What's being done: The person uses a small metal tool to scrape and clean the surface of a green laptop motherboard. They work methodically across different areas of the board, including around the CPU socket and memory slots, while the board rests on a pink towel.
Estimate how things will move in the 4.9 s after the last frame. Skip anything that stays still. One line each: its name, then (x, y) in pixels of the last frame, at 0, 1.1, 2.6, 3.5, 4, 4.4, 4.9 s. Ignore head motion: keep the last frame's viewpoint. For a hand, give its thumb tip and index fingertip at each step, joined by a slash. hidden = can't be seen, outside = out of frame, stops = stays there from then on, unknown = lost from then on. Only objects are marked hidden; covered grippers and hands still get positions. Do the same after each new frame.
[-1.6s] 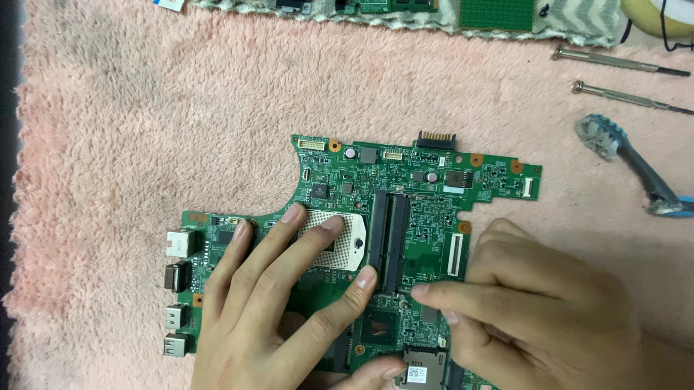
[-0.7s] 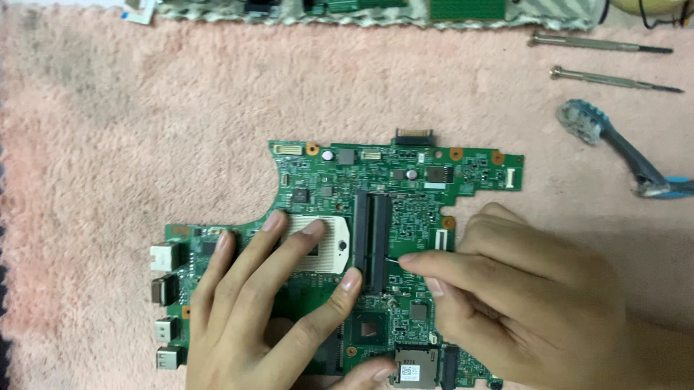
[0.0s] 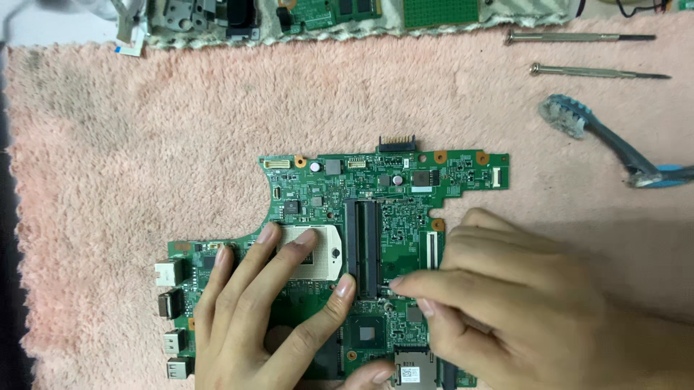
small silver flathead screwdriver: (434, 300) (431, 287) (431, 255) (465, 243) (458, 257) (435, 306) (437, 265)
left hand: (398, 360)/(354, 284) (394, 365)/(350, 288) (392, 361)/(354, 284) (325, 295)/(291, 239) (377, 342)/(356, 277) (398, 363)/(357, 287) (394, 369)/(354, 285)
right hand: (418, 290)/(394, 285) (417, 278)/(384, 263) (431, 253)/(380, 216) (438, 236)/(436, 219) (441, 250)/(432, 236) (418, 291)/(441, 313) (419, 272)/(413, 263)

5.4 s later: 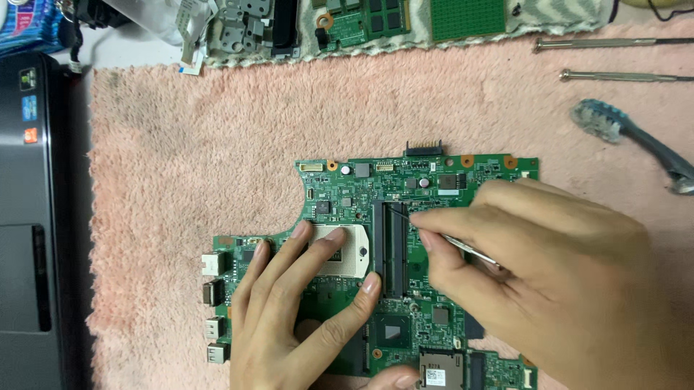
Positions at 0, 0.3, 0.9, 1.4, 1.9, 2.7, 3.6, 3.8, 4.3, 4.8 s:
small silver flathead screwdriver: (450, 241) (440, 254) (461, 326) (444, 242) (445, 245) (437, 274) (438, 250) (437, 258) (435, 262) (432, 277)
left hand: (417, 367)/(380, 281) (416, 366)/(380, 282) (410, 380)/(382, 286) (411, 375)/(381, 287) (411, 375)/(380, 286) (407, 380)/(379, 287) stops
right hand: (430, 220)/(423, 228) (412, 245)/(411, 232) (444, 315)/(426, 308) (433, 229)/(418, 228) (434, 239)/(421, 231) (420, 255)/(411, 256) (426, 233)/(411, 232) (422, 235)/(411, 240) (419, 238)/(409, 243) (421, 256)/(410, 256)

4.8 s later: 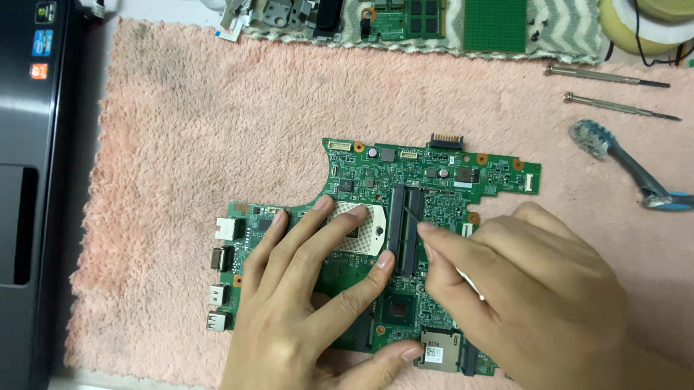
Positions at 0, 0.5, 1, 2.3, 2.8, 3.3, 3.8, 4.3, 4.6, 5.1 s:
small silver flathead screwdriver: (447, 258) (436, 268) (431, 289) (462, 236) (458, 214) (454, 224) (444, 271) stops
left hand: (417, 348)/(399, 262) (417, 348)/(398, 261) (418, 349)/(398, 263) (414, 345)/(390, 265) (413, 344)/(392, 265) (412, 346)/(391, 268) (412, 344)/(388, 270) (388, 335)/(377, 283) (379, 329)/(366, 289) (379, 336)/(369, 292)
right hand: (436, 239)/(428, 237) (437, 258)/(418, 246) (443, 282)/(419, 277) (463, 221)/(447, 235) (443, 208)/(436, 197) (436, 206)/(428, 212) (427, 262)/(428, 265) (421, 260)/(423, 264) (427, 251)/(426, 255) (418, 256)/(422, 257)

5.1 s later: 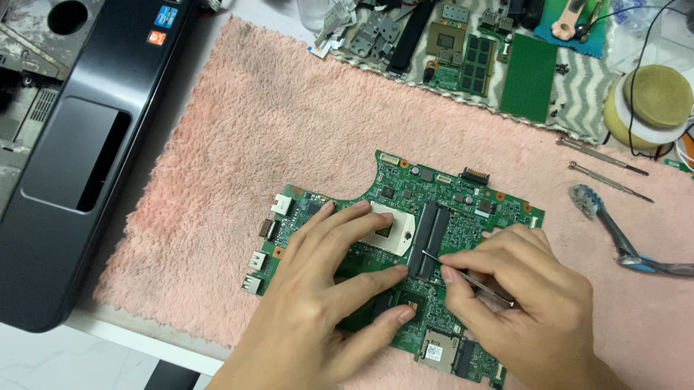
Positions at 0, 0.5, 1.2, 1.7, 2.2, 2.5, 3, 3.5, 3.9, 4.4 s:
green laptop motherboard: (402, 258) (402, 258) (402, 258) (394, 253) (405, 263) (477, 269) (466, 292) (458, 290) stops
small silver flathead screwdriver: (468, 278) (459, 294) (530, 245) (647, 299) (655, 349) outside (667, 344) (565, 332) (531, 313) (504, 304)
left hand: (413, 313)/(408, 278) (415, 317)/(410, 276) (382, 282)/(397, 242) (432, 184)/(442, 165) (461, 178)/(426, 192) (407, 219)/(410, 187) (388, 297)/(395, 240) outside (467, 377)/(491, 363) (471, 369)/(486, 357)
right hand: (444, 261)/(448, 262) (435, 277)/(435, 276) (498, 240)/(492, 237) (628, 291)/(591, 273) (691, 345)/(613, 332) outside (644, 353)/(642, 333) (527, 333)/(527, 318) (505, 315)/(502, 306) (487, 300)/(483, 290)

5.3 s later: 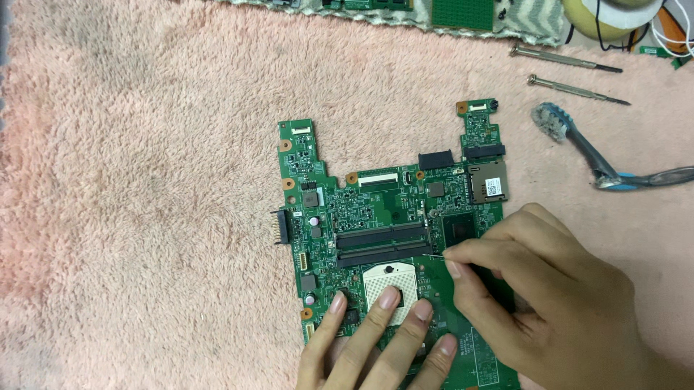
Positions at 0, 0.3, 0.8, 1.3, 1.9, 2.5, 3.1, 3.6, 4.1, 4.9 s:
right hand: (453, 262)/(447, 258) (454, 263)/(449, 259) (450, 265)/(446, 260) (455, 272)/(451, 263) (455, 269)/(449, 261) (441, 270)/(438, 257) (447, 272)/(452, 265) (457, 266)/(453, 255) (452, 266)/(451, 257) (448, 276)/(446, 265)

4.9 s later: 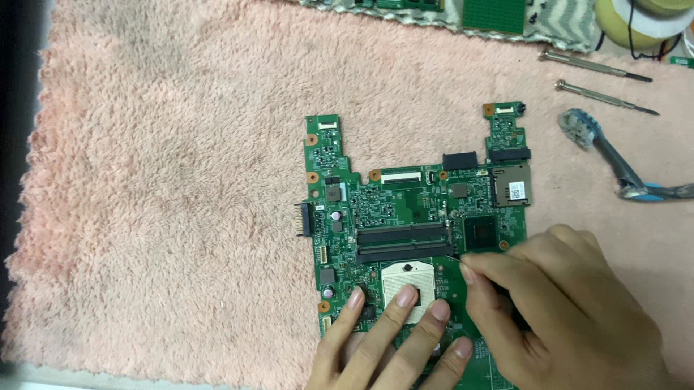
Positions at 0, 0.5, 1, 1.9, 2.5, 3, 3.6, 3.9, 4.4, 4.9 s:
green laptop motherboard: (434, 266) (434, 266) (434, 266) (434, 266) (434, 266) (434, 285) (419, 245) (411, 274) (412, 288) (412, 288)
small silver flathead screwdriver: (493, 274) (494, 275) (492, 275) (490, 275) (577, 216) (602, 195) (660, 240) (533, 250) (472, 292) (464, 291)
left hand: (452, 354)/(471, 336) (453, 355)/(470, 337) (455, 360)/(474, 342) (457, 353)/(477, 342) (432, 280)/(435, 176) (429, 318)/(439, 176) (400, 267)/(312, 221) (380, 280)/(307, 271) (367, 295)/(365, 224) (370, 294)/(365, 226)
right hand: (469, 278)/(467, 267) (471, 269)/(470, 266) (467, 270)/(469, 261) (461, 270)/(466, 265) (555, 232)/(541, 201) (619, 186)/(585, 188) (624, 263)/(632, 234) (498, 265)/(504, 251) (434, 291)/(446, 297) (432, 282)/(431, 280)

